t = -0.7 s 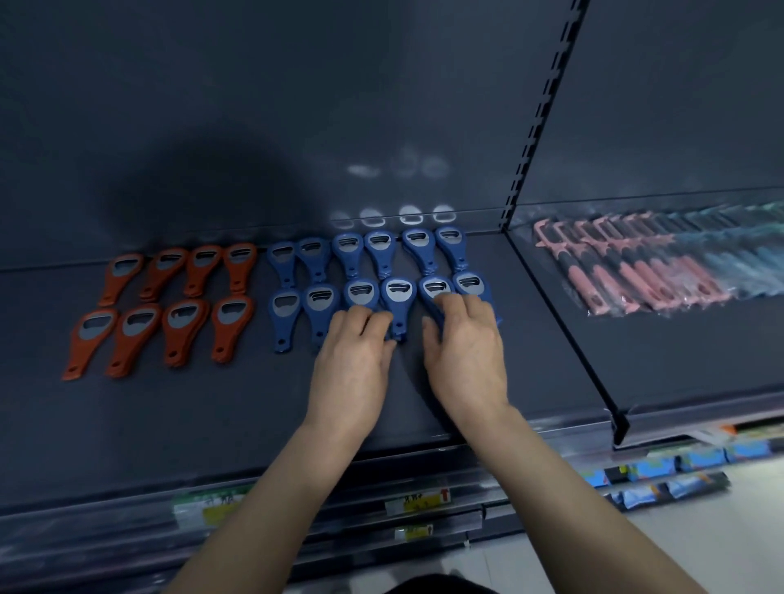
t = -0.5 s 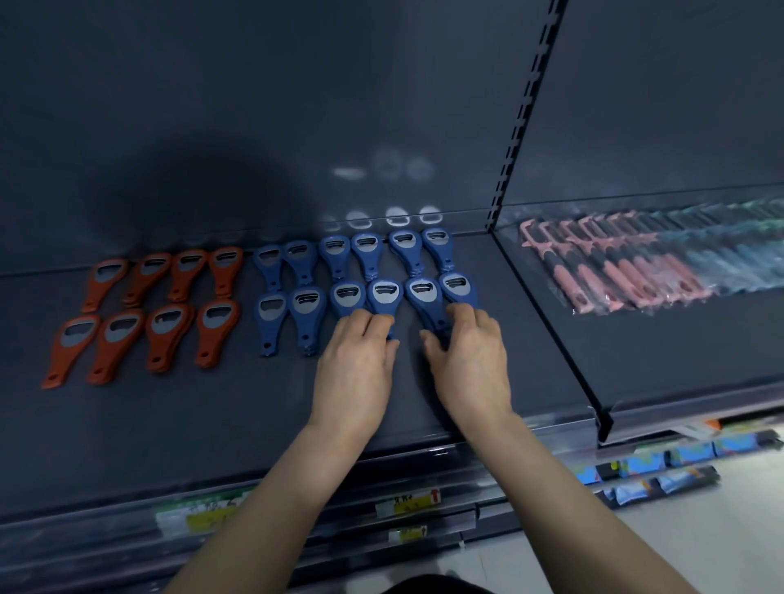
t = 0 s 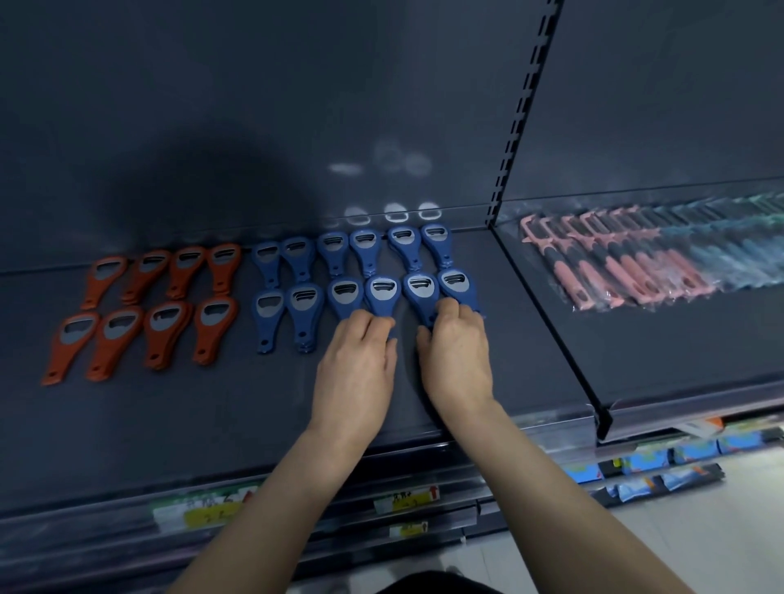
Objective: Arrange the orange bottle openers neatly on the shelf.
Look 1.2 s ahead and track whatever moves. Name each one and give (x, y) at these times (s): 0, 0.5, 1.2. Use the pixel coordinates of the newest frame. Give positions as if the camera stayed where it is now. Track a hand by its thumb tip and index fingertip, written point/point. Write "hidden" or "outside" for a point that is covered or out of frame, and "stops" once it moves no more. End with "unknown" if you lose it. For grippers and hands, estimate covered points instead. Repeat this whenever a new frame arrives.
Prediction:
left hand: (390, 346)/(387, 327) (419, 340)/(420, 323) (422, 348)/(424, 331)
right hand: (436, 319)/(436, 313) (463, 319)/(487, 305) (467, 314)/(476, 307)

